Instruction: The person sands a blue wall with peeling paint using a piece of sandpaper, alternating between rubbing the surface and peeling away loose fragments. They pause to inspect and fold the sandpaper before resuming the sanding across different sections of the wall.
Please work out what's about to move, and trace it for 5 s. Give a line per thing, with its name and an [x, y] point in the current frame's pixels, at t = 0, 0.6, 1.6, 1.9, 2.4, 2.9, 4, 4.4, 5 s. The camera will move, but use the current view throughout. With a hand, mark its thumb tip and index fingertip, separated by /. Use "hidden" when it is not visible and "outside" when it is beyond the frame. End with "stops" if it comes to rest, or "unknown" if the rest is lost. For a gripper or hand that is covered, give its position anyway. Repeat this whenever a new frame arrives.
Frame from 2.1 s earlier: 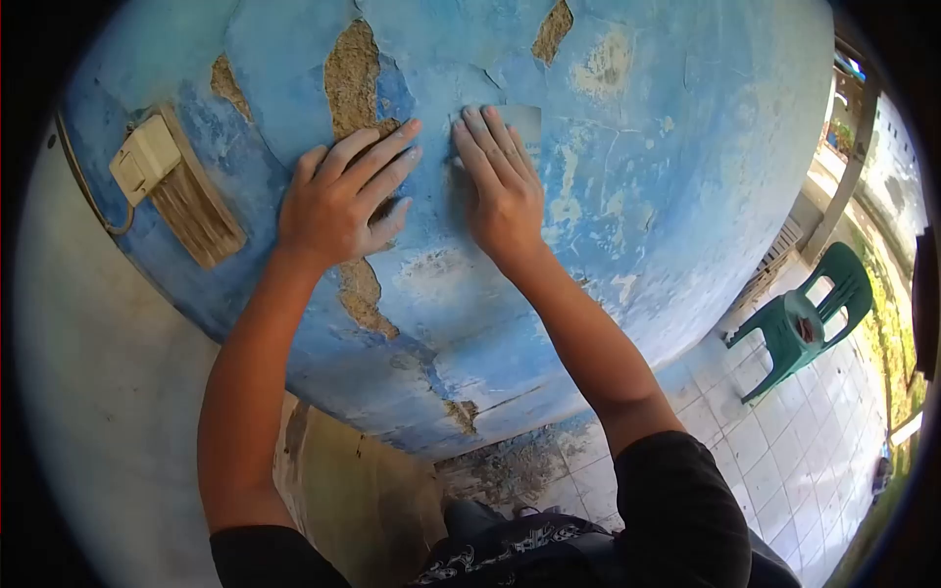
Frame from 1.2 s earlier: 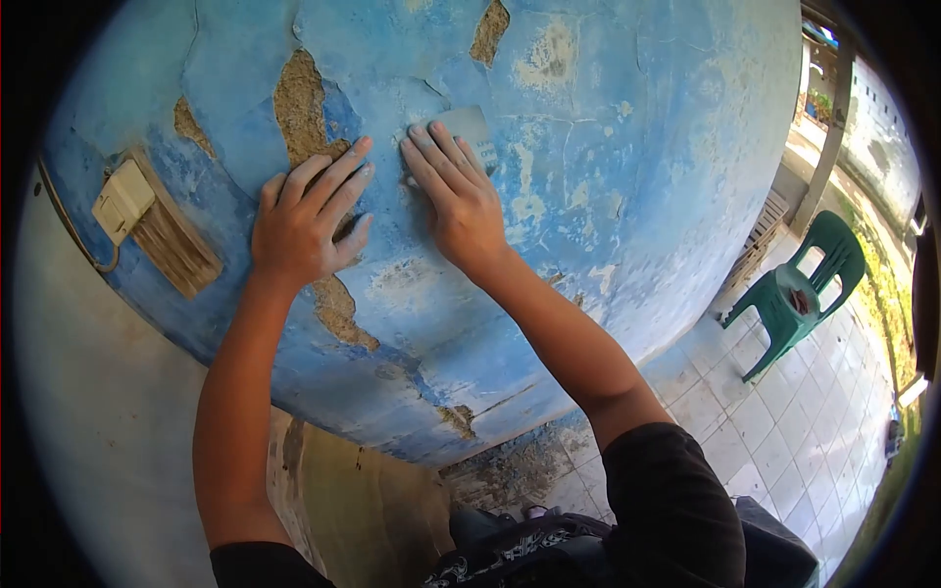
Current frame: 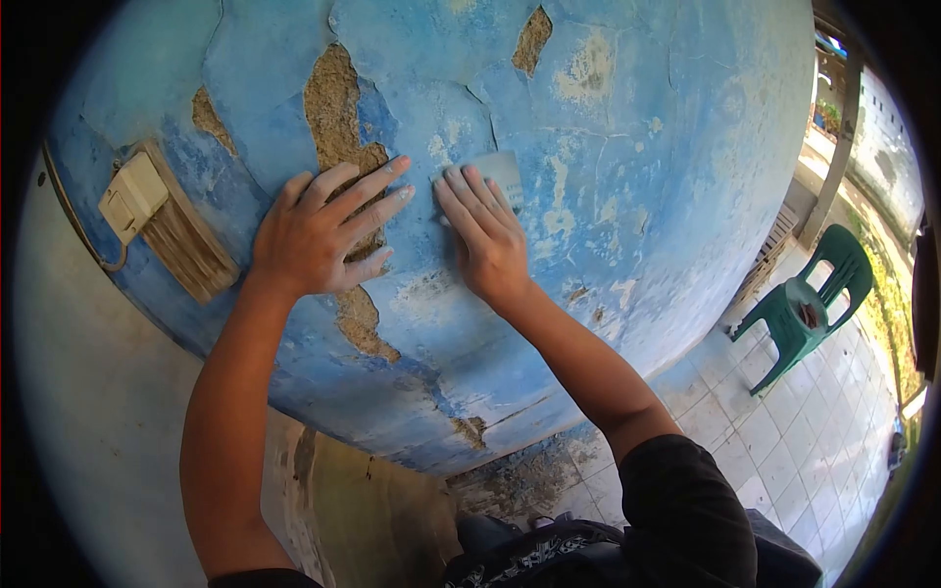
pale blue sandpaper square: [488, 185] [469, 135] [435, 180] [435, 169] [427, 160] [455, 150] [428, 261] [425, 285] [413, 240]
left hand: [378, 248]/[404, 195] [375, 234]/[385, 189] [371, 228]/[359, 186] [367, 226]/[359, 181] [371, 226]/[358, 183] [371, 227]/[363, 187] [345, 208]/[300, 171] [343, 214]/[297, 169] [338, 232]/[296, 190]
right hand: [450, 218]/[438, 183] [424, 167]/[413, 128] [412, 228]/[401, 197] [414, 226]/[405, 184] [432, 185]/[395, 141] [452, 184]/[429, 125] [451, 261]/[424, 226] [436, 294]/[415, 263] [423, 268]/[404, 215]

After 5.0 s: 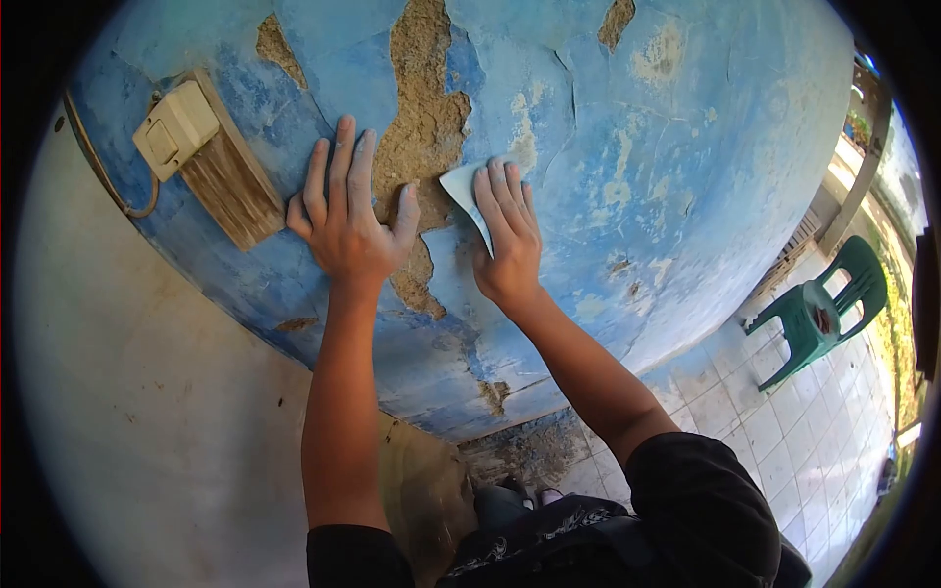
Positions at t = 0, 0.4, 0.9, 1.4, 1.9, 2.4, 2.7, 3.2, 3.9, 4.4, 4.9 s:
pale blue sandpaper square: [479, 196] [493, 236] [491, 247] [479, 210] [501, 214] [506, 219] [515, 210] [526, 202] [522, 164] [521, 182] [522, 207]
left hand: [408, 179]/[367, 132] [376, 211]/[348, 169] [362, 214]/[347, 180] [412, 213]/[359, 174] [474, 200]/[370, 150] [481, 202]/[364, 171] [486, 189]/[376, 146] [494, 185]/[369, 177] [494, 143]/[370, 110] [492, 165]/[383, 146] [492, 189]/[383, 174]
right hand: [485, 225]/[475, 169] [502, 261]/[488, 209] [497, 266]/[487, 219] [492, 236]/[477, 178] [514, 233]/[481, 202] [533, 212]/[503, 194] [533, 203]/[501, 193] [551, 179]/[509, 174] [540, 159]/[505, 136] [541, 170]/[507, 158] [538, 186]/[506, 179]

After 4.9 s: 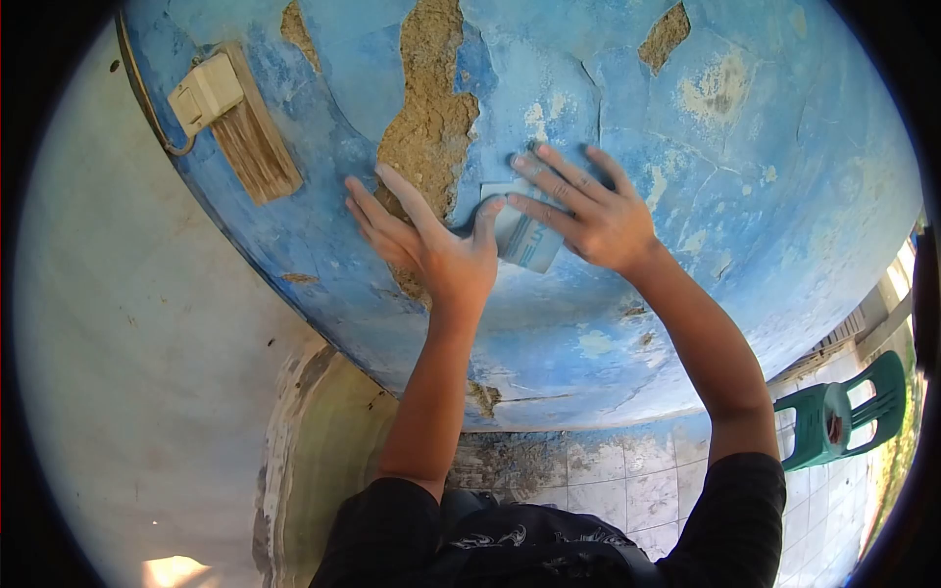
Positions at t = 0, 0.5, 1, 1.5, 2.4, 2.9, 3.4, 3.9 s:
pale blue sandpaper square: [522, 225] [519, 227] [519, 221] [521, 195] [514, 218] [508, 226] [522, 193] [497, 333]
left hand: [500, 198]/[378, 164] [499, 196]/[378, 167] [496, 201]/[368, 180] [511, 181]/[380, 132] [498, 198]/[374, 158] [494, 211]/[369, 174] [508, 174]/[389, 128] [443, 328]/[457, 315]
right hand: [550, 207]/[516, 191] [554, 214]/[517, 198] [555, 197]/[522, 182] [556, 195]/[517, 170] [546, 216]/[509, 196] [535, 231]/[507, 201] [554, 201]/[535, 174] [516, 320]/[492, 327]

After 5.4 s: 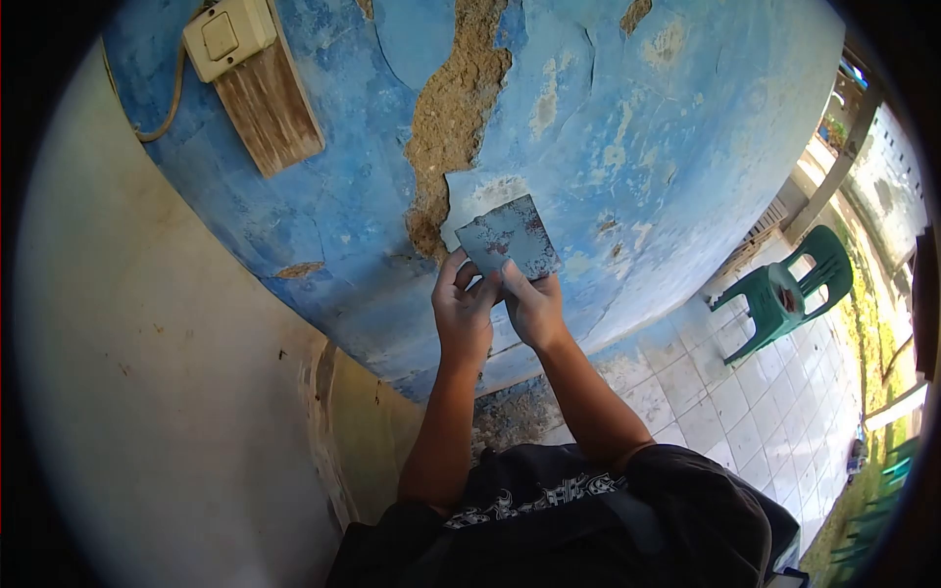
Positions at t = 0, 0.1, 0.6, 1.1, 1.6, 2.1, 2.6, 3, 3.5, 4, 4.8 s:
pale blue sandpaper square: [507, 244] [513, 244] [585, 134] [553, 124] [501, 187] [544, 148] [504, 190] [498, 198] [535, 153] [508, 187] [530, 170]
left hand: [495, 271]/[481, 244] [502, 275]/[490, 249] [420, 125]/[419, 90] [450, 95]/[430, 63] [449, 118]/[441, 90] [442, 127]/[435, 103] [440, 124]/[433, 105] [436, 125]/[433, 106] [433, 126]/[430, 108] [427, 129]/[432, 87] [436, 125]/[435, 63]
right hand: [505, 260]/[494, 242] [509, 248]/[496, 244] [586, 144]/[591, 106] [555, 146]/[555, 104] [519, 194]/[503, 160] [537, 169]/[535, 137] [518, 202]/[502, 173] [511, 205]/[487, 187] [533, 175]/[531, 140] [519, 201]/[496, 180] [534, 190]/[529, 154]

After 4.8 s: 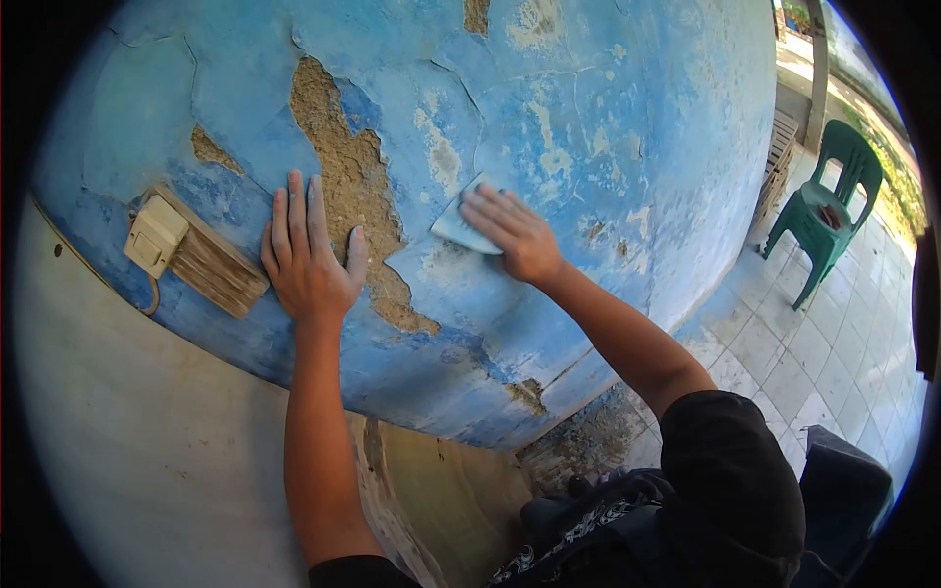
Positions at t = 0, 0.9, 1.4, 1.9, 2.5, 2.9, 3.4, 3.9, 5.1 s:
pale blue sandpaper square: [470, 218] [486, 202] [467, 199] [429, 243] [504, 185] [484, 197] [492, 190] [435, 233] [419, 245]
right hand: [487, 233]/[459, 205] [462, 223]/[473, 184] [460, 224]/[461, 186] [447, 272]/[418, 237] [487, 212]/[484, 176] [485, 220]/[483, 181] [475, 224]/[472, 185] [451, 248]/[440, 210] [444, 265]/[410, 237]

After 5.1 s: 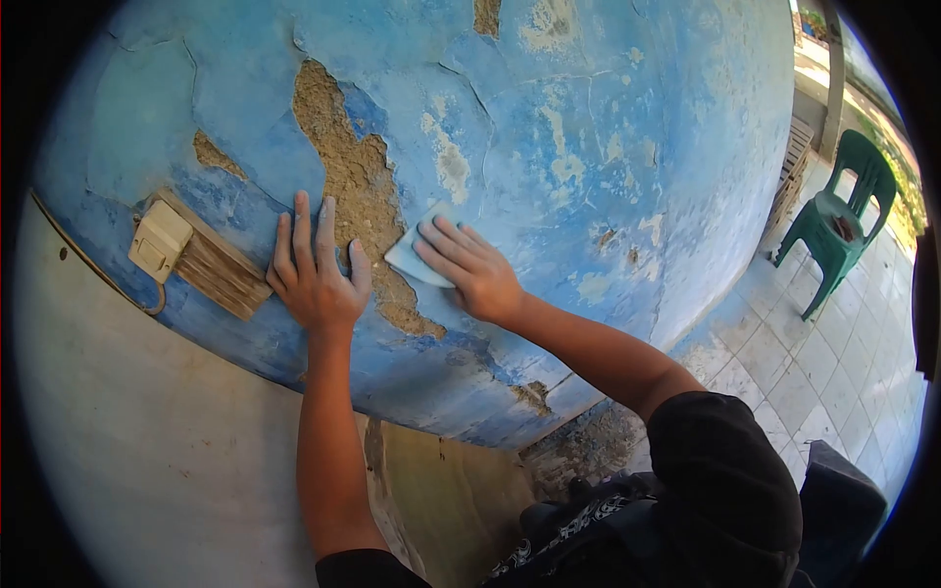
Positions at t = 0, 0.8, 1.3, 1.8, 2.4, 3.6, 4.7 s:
pale blue sandpaper square: [426, 250] [458, 239] [507, 191] [500, 200] [496, 371] [465, 405] [507, 385]
right hand: [451, 270]/[417, 243] [480, 257]/[452, 222] [488, 233]/[469, 212] [516, 215]/[507, 188] [493, 362]/[497, 334] [472, 416]/[476, 405] [517, 373]/[521, 367]

